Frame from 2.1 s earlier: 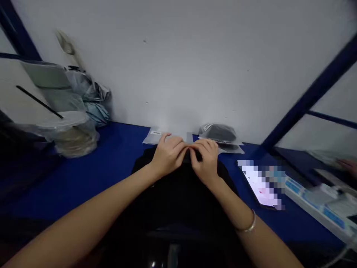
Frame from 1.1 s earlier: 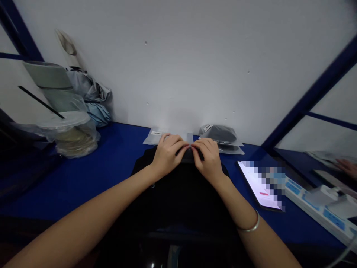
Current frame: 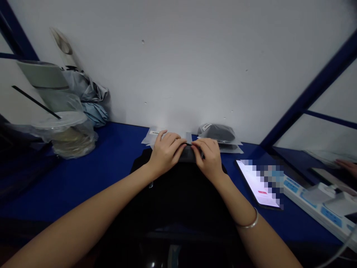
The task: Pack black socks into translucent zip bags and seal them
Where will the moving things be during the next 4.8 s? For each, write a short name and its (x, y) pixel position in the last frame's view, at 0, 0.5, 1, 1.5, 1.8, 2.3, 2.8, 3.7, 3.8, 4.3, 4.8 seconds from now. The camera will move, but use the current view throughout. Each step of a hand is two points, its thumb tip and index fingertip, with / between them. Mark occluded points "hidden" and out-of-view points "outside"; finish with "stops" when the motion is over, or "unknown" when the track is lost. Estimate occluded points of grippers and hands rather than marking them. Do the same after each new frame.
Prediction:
left hand: (184, 144)/(186, 142) (184, 144)/(185, 145) (184, 146)/(186, 147) (184, 147)/(186, 150) (179, 142)/(182, 145) (184, 147)/(186, 147) (182, 144)/(183, 146) (184, 147)/(185, 148) (184, 146)/(184, 148) (183, 146)/(184, 146) (177, 140)/(179, 143)
right hand: (194, 146)/(191, 144) (195, 146)/(191, 146) (193, 148)/(190, 149) (191, 149)/(189, 150) (194, 147)/(192, 147) (191, 148)/(189, 149) (192, 147)/(190, 147) (191, 147)/(188, 150) (191, 146)/(188, 151) (193, 146)/(190, 149) (186, 153)/(185, 138)

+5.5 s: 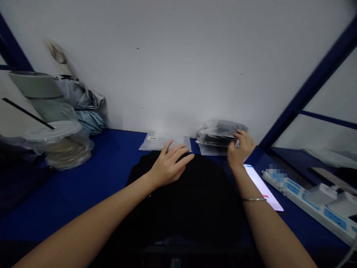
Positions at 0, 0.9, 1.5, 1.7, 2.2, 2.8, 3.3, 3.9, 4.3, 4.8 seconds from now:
black socks: (187, 179) (187, 179) (187, 179) (187, 179) (184, 176) (184, 172) (182, 172) (184, 168) (175, 168) (175, 167)
left hand: (183, 160)/(193, 157) (183, 160)/(190, 157) (171, 226)/(175, 201) (173, 201)/(174, 200) (157, 186)/(158, 181) (164, 156)/(158, 158) (162, 163)/(159, 159) (162, 159)/(152, 160) (162, 158)/(159, 155) (161, 163)/(166, 162)
right hand: (236, 140)/(232, 134) (223, 141)/(232, 130) (194, 154)/(201, 159) (191, 189)/(197, 186) (209, 163)/(206, 165) (206, 156)/(214, 161) (205, 164)/(214, 165) (219, 161)/(221, 158) (195, 160)/(193, 150) (194, 161)/(196, 158)

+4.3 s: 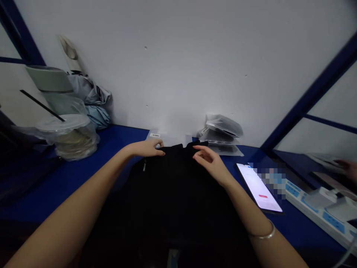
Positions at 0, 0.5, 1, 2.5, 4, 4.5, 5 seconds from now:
translucent zip bag with barcode label: (170, 139) (170, 139) (170, 139) (169, 141) (168, 135) (180, 133) (190, 143)
black socks: (177, 164) (178, 163) (179, 161) (192, 156) (175, 145) (183, 147) (185, 144)
left hand: (165, 154)/(162, 151) (164, 159)/(168, 158) (166, 158)/(168, 154) (160, 146)/(157, 145) (176, 144)/(179, 129) (169, 150)/(186, 128) (181, 162)/(204, 153)
right hand: (197, 157)/(195, 148) (195, 158)/(198, 156) (196, 158)/(201, 151) (202, 160)/(196, 144) (178, 162)/(166, 159) (187, 150)/(180, 139) (187, 146)/(187, 135)

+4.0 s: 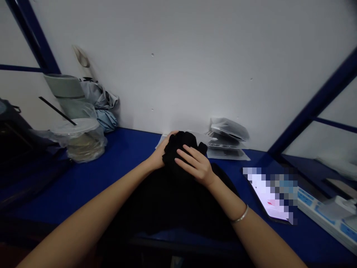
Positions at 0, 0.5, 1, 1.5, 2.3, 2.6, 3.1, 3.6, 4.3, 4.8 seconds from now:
translucent zip bag with barcode label: (174, 138) (186, 137) (196, 146) (206, 143) (196, 149) (201, 151) (182, 143) (173, 150) (191, 144) (185, 149)
black socks: (181, 149) (188, 151) (191, 148) (202, 147) (192, 152) (193, 152) (181, 143) (167, 148) (190, 145) (185, 150)
left hand: (182, 148)/(185, 133) (175, 153)/(192, 132) (187, 165)/(210, 157) (193, 169)/(191, 161) unknown
right hand: (184, 166)/(172, 163) (193, 153)/(186, 143) (193, 149)/(192, 138) (197, 147)/(201, 133) (188, 153)/(187, 140) (191, 156)/(186, 143) (200, 149)/(204, 136) (195, 154)/(189, 153) (221, 144)/(218, 145) (200, 155)/(195, 141)

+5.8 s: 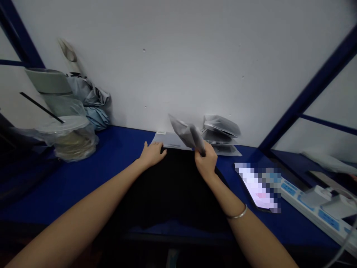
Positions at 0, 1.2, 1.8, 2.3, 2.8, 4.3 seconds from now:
translucent zip bag with barcode label: (188, 134) (211, 123) (218, 119) (214, 127) (214, 122) (219, 124)
black socks: (190, 136) (213, 125) (218, 120) (215, 128) (214, 123) (221, 124)
stack of empty translucent zip bags: (172, 141) (175, 128) (178, 140) (179, 142) (178, 140) (168, 140)
black socks: (176, 191) (176, 191) (176, 191) (176, 191) (176, 191) (180, 173)
left hand: (166, 150)/(164, 148) (159, 140)/(165, 135) (169, 149)/(177, 147) (170, 151)/(177, 150) (171, 145)/(173, 145) (164, 186)/(173, 170)
right hand: (200, 148)/(196, 138) (222, 137)/(225, 128) (222, 128)/(221, 112) (209, 132)/(211, 124) (197, 134)/(200, 117) (189, 164)/(190, 169)

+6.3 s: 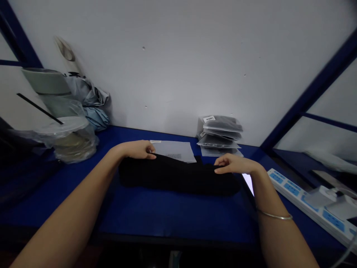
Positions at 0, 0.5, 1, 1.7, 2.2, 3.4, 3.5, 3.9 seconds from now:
black socks: (180, 176) (182, 171) (184, 167) (184, 171) (185, 178) stops
left hand: (156, 159)/(149, 162) (160, 155)/(158, 156) (162, 151)/(159, 152) (164, 156)/(164, 146) (162, 164)/(159, 160) (159, 162)/(157, 157) (161, 163)/(160, 158) (165, 164)/(167, 160)
right hand: (214, 170)/(216, 173) (211, 165)/(214, 167) (212, 160)/(213, 160) (209, 167)/(217, 166) (215, 173)/(216, 172) (220, 160)/(216, 157) (220, 156)/(218, 151) (217, 155)/(216, 145)

